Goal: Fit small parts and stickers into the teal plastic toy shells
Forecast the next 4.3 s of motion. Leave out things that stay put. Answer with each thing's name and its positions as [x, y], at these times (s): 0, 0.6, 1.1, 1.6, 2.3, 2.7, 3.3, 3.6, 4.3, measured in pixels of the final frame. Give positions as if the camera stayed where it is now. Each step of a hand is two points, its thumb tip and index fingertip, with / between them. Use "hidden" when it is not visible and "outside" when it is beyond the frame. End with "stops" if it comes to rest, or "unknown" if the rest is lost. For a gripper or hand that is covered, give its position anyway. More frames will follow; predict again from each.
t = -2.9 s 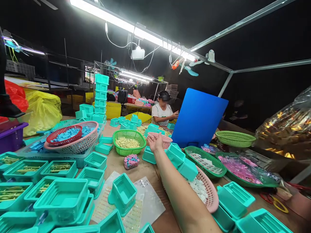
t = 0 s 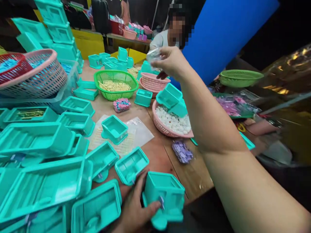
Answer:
teal plastic toy shell: [164, 197] [162, 208] [160, 201] [157, 208] [153, 210] [153, 209] [160, 213] stops
white toy figure: hidden hidden hidden [176, 209] [163, 207] [163, 204] [171, 209] stops
clear plastic cover: [154, 56] [174, 177] [174, 177] [174, 177] [160, 159] [179, 179] [186, 205] [183, 202] [184, 203]
bunch of clear plastic covers: [154, 56] [169, 171] stops
left hand: [157, 202]/[147, 171] [152, 206]/[147, 183] [149, 200]/[146, 183] [148, 208]/[144, 188] [146, 212]/[139, 185] [144, 212]/[134, 183] [159, 217]/[147, 190] [162, 216]/[145, 185] [163, 219]/[146, 190]
right hand: [151, 69]/[152, 67] [170, 159]/[165, 149] [168, 121]/[169, 117] [179, 206]/[175, 200] [155, 149]/[153, 149] [181, 175]/[180, 167] [178, 188]/[174, 188] [178, 189]/[173, 190] [179, 188]/[172, 185]

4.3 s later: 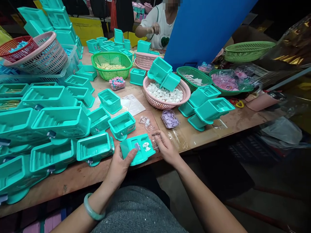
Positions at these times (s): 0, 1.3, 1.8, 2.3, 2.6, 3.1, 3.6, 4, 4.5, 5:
white toy figure: [146, 146] [145, 150] [143, 156] [144, 154] [144, 154] [146, 155] [145, 146] [144, 149] hidden hidden
clear plastic cover: [155, 142] [146, 149] [143, 155] [141, 151] [143, 153] [146, 154] [145, 146] [144, 148] hidden hidden
left hand: [136, 147]/[130, 139] [134, 149]/[127, 136] [136, 155]/[123, 138] [136, 154]/[122, 136] [139, 155]/[121, 137] [139, 155]/[124, 137] [136, 148]/[131, 138] [137, 149]/[124, 135] [134, 157]/[123, 139] [133, 158]/[124, 142]
right hand: [154, 136]/[152, 137] [146, 143]/[142, 137] [142, 147]/[139, 140] [141, 148]/[139, 138] [148, 142]/[140, 135] [146, 149]/[142, 139] [149, 138]/[141, 130] [145, 148]/[142, 132] [146, 127]/[144, 117] [147, 115]/[140, 109]

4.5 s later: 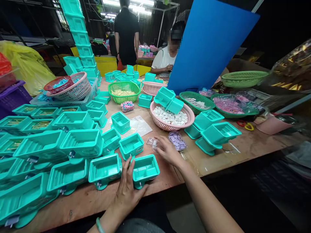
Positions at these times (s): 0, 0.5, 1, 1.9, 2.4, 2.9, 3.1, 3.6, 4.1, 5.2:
small sticker: hidden hidden hidden hidden hidden hidden hidden hidden [137, 115] [156, 121]
left hand: [142, 181]/[133, 161] [142, 183]/[134, 164] [144, 187]/[139, 169] [142, 183]/[139, 167] [141, 188]/[140, 174] unknown
right hand: [155, 149]/[152, 139] [155, 136]/[149, 131] [146, 133]/[145, 129] [158, 135]/[154, 131] [137, 116]/[139, 113] [136, 117]/[137, 115] [138, 117]/[137, 117] [138, 116]/[136, 114] [138, 117]/[136, 115] [160, 122]/[159, 122]

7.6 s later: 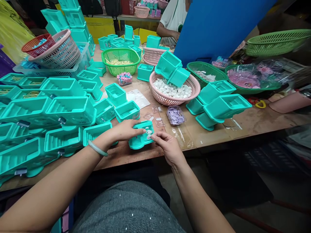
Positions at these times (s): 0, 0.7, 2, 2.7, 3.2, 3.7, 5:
small sticker: [149, 137] [148, 136] [149, 136] [150, 136] [148, 125] [147, 127] [147, 139]
left hand: [147, 131]/[145, 123] [147, 131]/[145, 123] [147, 131]/[146, 123] [146, 130]/[145, 120] [147, 131]/[147, 130] [146, 129]/[145, 131] [144, 148]/[144, 124]
right hand: [150, 135]/[151, 136] [149, 135]/[151, 137] [150, 135]/[151, 138] [154, 134]/[156, 136] [151, 125]/[153, 130] [149, 126]/[149, 127] [148, 138]/[151, 142]

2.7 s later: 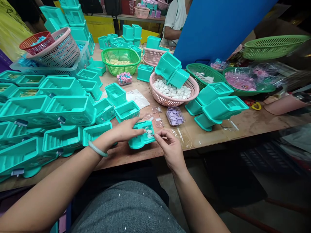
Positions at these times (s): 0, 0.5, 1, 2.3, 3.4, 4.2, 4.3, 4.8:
small sticker: [151, 136] [148, 126] [147, 128] [147, 139] stops
left hand: [146, 131]/[145, 120] [147, 131]/[147, 130] [146, 129]/[145, 131] [143, 148]/[144, 124] [145, 143]/[144, 125] [145, 140]/[145, 128] stops
right hand: [155, 134]/[156, 136] [151, 126]/[153, 130] [149, 127]/[150, 127] [148, 138]/[151, 142] [148, 138]/[150, 142] [151, 141]/[150, 145] [151, 142]/[150, 144] [152, 144]/[147, 142]

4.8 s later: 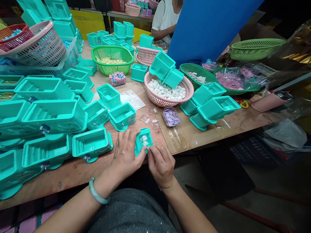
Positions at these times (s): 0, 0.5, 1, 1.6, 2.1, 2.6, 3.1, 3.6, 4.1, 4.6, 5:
teal plastic toy shell: [143, 142] [143, 143] [144, 142] [143, 141] [143, 144] [140, 149] [127, 142] [126, 143] [126, 143] [127, 144] [121, 136]
left hand: [143, 145]/[142, 132] [143, 146]/[142, 133] [143, 146]/[142, 132] [138, 142]/[140, 131] [142, 151]/[143, 136] [136, 165]/[125, 135] [129, 151]/[131, 136] [121, 119]/[119, 106] [120, 119]/[122, 104] [123, 155]/[128, 131] [116, 150]/[110, 116]
right hand: [150, 150]/[145, 148] [150, 147]/[157, 144] [148, 147]/[152, 141] [148, 142]/[151, 142] [151, 149]/[150, 143] [146, 157]/[148, 134] [136, 151]/[134, 127] [150, 130]/[146, 132] [155, 127]/[150, 125] [137, 150]/[136, 125] [126, 103]/[128, 99]

